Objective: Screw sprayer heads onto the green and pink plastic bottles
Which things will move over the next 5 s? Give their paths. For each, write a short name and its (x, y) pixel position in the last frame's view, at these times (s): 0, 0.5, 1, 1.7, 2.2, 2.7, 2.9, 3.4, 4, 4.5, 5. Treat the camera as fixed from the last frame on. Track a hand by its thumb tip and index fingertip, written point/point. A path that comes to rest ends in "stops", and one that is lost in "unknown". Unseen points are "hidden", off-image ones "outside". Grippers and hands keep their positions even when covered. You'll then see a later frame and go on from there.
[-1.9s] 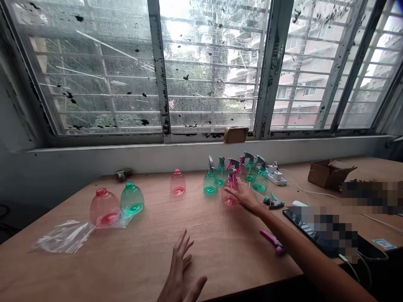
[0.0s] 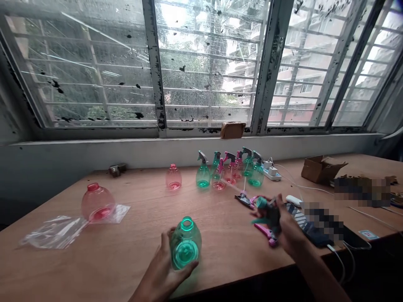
green plastic bottle: (186, 244) (175, 239) (174, 237) (196, 240) (200, 242) (200, 245) (198, 249) (204, 245) (202, 248) stops
teal and grey sprayer head: (268, 213) (248, 234) (242, 236) (234, 239) (239, 242) (238, 247) stops
left hand: (190, 257)/(176, 230) (180, 247)/(165, 226) (178, 244)/(163, 224) (193, 245)/(184, 222) (198, 257)/(183, 221) (199, 257)/(181, 223) (199, 260)/(183, 224) (193, 254)/(183, 222) (187, 243)/(187, 228) (191, 251)/(182, 225) (190, 253)/(181, 225)
right hand: (275, 194)/(257, 196) (243, 230)/(243, 223) unknown

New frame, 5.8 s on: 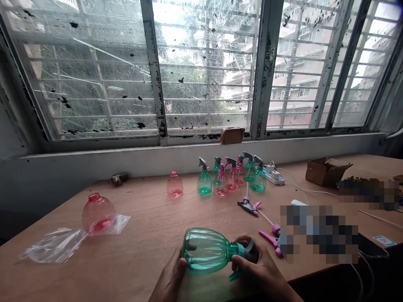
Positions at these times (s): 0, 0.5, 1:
green plastic bottle: (207, 251) (206, 254) (204, 259)
left hand: (184, 254)/(197, 240) (184, 260)/(185, 234) (183, 266)/(189, 243)
right hand: (233, 258)/(234, 247) (233, 259)/(235, 249) (232, 268)/(234, 254)

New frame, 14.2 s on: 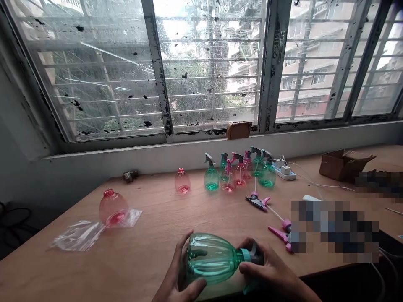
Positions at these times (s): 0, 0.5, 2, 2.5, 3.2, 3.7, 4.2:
left hand: (201, 277)/(192, 232) (197, 272)/(186, 230) (194, 272)/(191, 233) unknown

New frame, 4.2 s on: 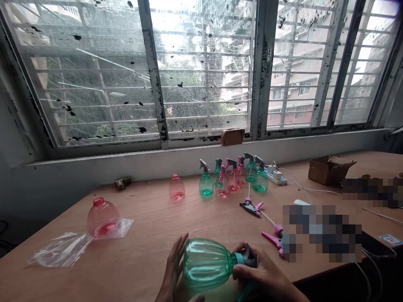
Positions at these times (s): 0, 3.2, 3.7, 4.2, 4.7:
green plastic bottle: (208, 263) (213, 193) stops
teal and grey sprayer head: (247, 258) (214, 177) stops
pink plastic bottle: (177, 189) (177, 189) (177, 189) (176, 190) (182, 276)
pink and grey sprayer head: (251, 208) (251, 208) (251, 208) (249, 198) (254, 239)
left hand: (196, 288)/(180, 239) (177, 192)/(172, 187) (175, 190)/(172, 185) (178, 191)/(174, 185) (187, 279)/(167, 246)
right hand: (232, 269)/(235, 260) (210, 199)/(221, 187) (232, 214)/(232, 195) (248, 203)/(245, 196) (252, 233)/(246, 230)

